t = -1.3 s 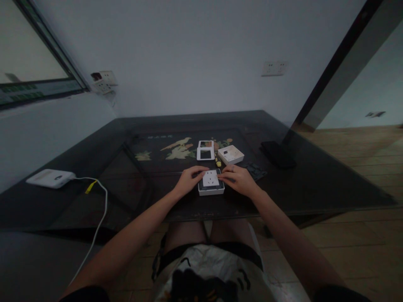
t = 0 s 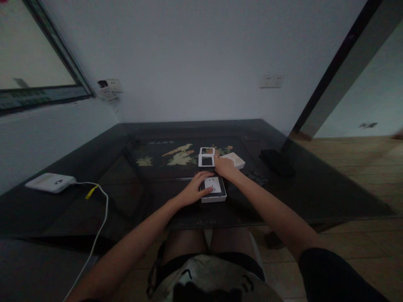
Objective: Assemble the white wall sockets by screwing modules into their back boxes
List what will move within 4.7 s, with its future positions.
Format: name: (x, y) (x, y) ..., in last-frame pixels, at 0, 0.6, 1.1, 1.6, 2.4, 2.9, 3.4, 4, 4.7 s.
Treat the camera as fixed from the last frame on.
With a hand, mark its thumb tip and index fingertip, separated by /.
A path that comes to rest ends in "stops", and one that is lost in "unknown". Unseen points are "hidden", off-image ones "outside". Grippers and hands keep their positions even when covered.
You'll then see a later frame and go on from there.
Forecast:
yellow and black screwdriver: (226, 160) (237, 148) (241, 155) (237, 157) (228, 157) stops
left hand: (213, 190)/(215, 176) (215, 200)/(214, 175) (214, 196)/(214, 173) (214, 196)/(214, 174) (215, 193)/(214, 174) stops
right hand: (216, 167)/(215, 160) (233, 150)/(233, 143) (241, 150)/(243, 142) (236, 152)/(237, 144) (225, 157)/(222, 144) (225, 157)/(222, 145) (224, 157)/(222, 145) (223, 159)/(217, 148) (225, 156)/(218, 147)

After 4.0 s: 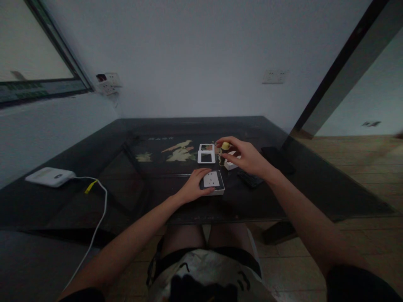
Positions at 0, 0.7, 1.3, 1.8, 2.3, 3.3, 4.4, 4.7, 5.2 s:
right hand: (222, 156)/(216, 144) (224, 152)/(217, 143) (224, 154)/(218, 146) (226, 152)/(214, 141) (225, 147)/(218, 138) (217, 151)/(221, 151) (224, 148)/(217, 146) (216, 151)/(218, 148) (217, 151)/(217, 148)

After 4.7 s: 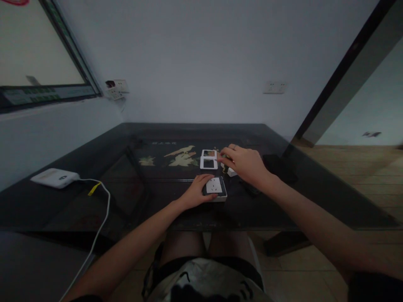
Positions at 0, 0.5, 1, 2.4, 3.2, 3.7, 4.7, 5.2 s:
right hand: (219, 157)/(221, 155) (220, 158)/(220, 155) (223, 157)/(214, 149) (220, 156)/(221, 155) (222, 153)/(220, 146) (217, 156)/(221, 154) (225, 154)/(217, 149) (220, 152)/(223, 153)

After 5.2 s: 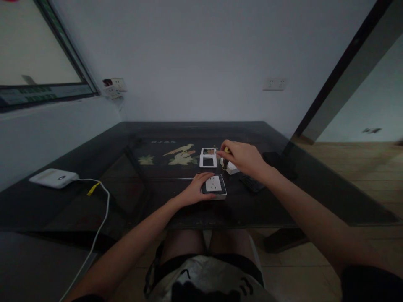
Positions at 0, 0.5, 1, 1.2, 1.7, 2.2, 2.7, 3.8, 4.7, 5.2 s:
yellow and black screwdriver: (225, 159) (237, 145) (219, 164) (214, 166) (209, 170) (208, 171) (208, 170) (213, 169) stops
left hand: (215, 196)/(216, 175) (211, 186)/(212, 173) (204, 178)/(208, 175) (206, 179)/(209, 176) (194, 172)/(199, 169) (196, 175)/(199, 172) (195, 178)/(196, 176) (197, 174)/(197, 172) (207, 179)/(207, 179) (208, 183)/(206, 182)
right hand: (218, 150)/(221, 150) (234, 144)/(232, 143) (219, 163)/(217, 161) (216, 166)/(213, 163) (216, 170)/(212, 169) (217, 171)/(209, 169) (216, 170)/(210, 167) (210, 199)/(206, 179) (209, 194)/(207, 177) (209, 194)/(207, 176)

